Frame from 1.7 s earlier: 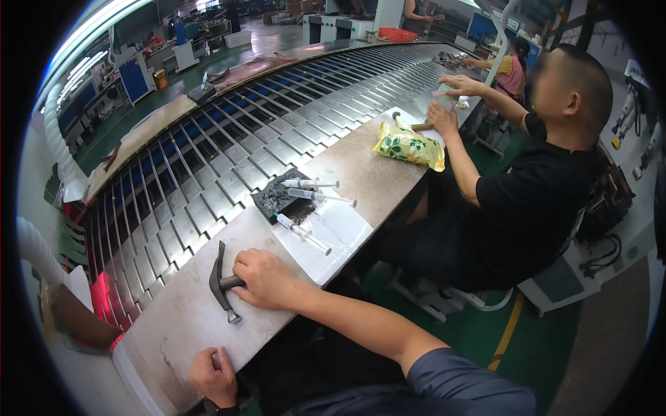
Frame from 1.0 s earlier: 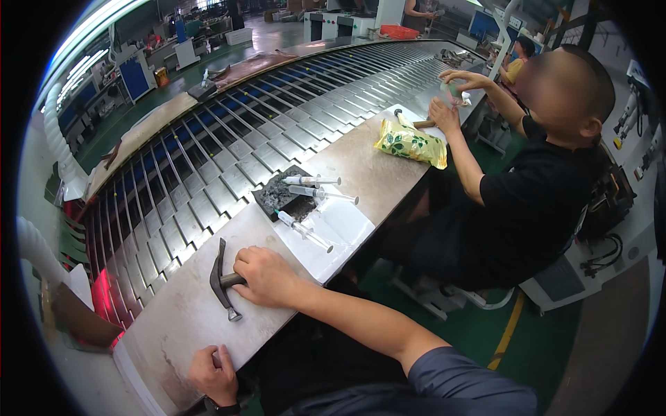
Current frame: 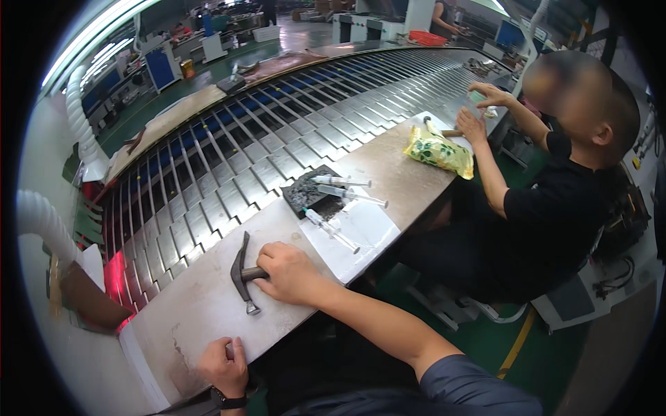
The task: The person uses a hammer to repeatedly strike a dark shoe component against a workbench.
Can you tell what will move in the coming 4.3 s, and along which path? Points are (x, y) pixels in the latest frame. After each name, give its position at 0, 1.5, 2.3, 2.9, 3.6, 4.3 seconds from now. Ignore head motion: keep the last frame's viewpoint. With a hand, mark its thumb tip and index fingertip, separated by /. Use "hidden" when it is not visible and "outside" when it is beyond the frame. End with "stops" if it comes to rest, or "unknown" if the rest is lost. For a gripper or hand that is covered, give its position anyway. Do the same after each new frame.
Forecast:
right hand: (258, 280)/(264, 267) (251, 281)/(258, 268) (244, 280)/(252, 268) (248, 280)/(255, 268) (249, 285)/(257, 273) (250, 287)/(256, 274)

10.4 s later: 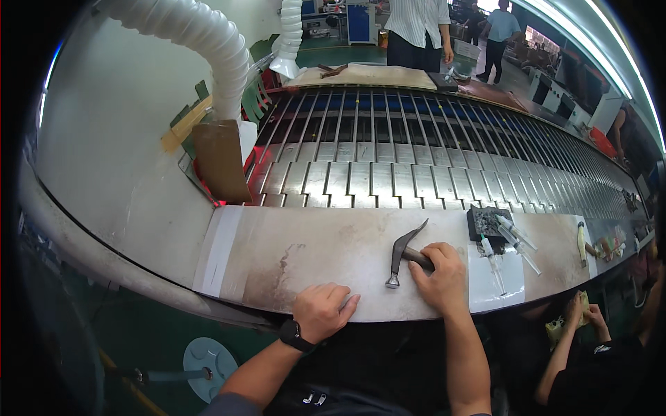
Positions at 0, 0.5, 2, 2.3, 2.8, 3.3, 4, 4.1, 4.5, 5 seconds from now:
left hand: (356, 295)/(346, 294) (353, 296)/(345, 294) (335, 295)/(329, 292) (338, 295)/(332, 292) (338, 297)/(332, 293) (335, 300)/(329, 298) (335, 300)/(329, 295) (334, 300)/(328, 296) (330, 299)/(323, 295) (323, 298)/(316, 294)
right hand: (415, 261)/(424, 252) (412, 263)/(421, 253) (398, 263)/(411, 255) (397, 263)/(410, 255) (395, 266)/(407, 257) (396, 266)/(408, 257) (392, 266)/(404, 257) (392, 267)/(404, 258) (388, 267)/(401, 259) (384, 267)/(396, 258)

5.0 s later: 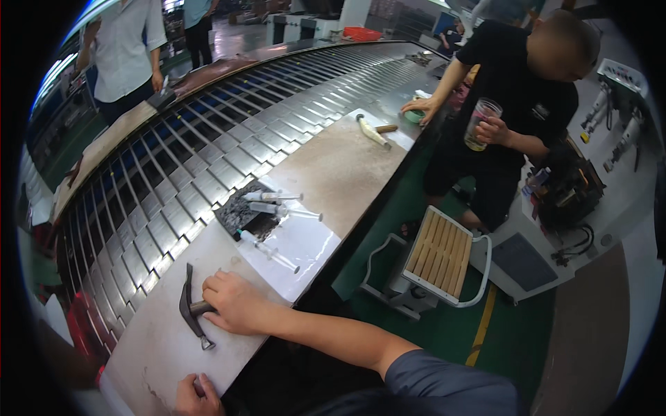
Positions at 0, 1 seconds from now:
dark shoe: (83, 327) (83, 312)
left hand: (201, 371)/(195, 372) (105, 315)/(90, 322)
right hand: (209, 314)/(211, 299) (222, 309)/(217, 292)

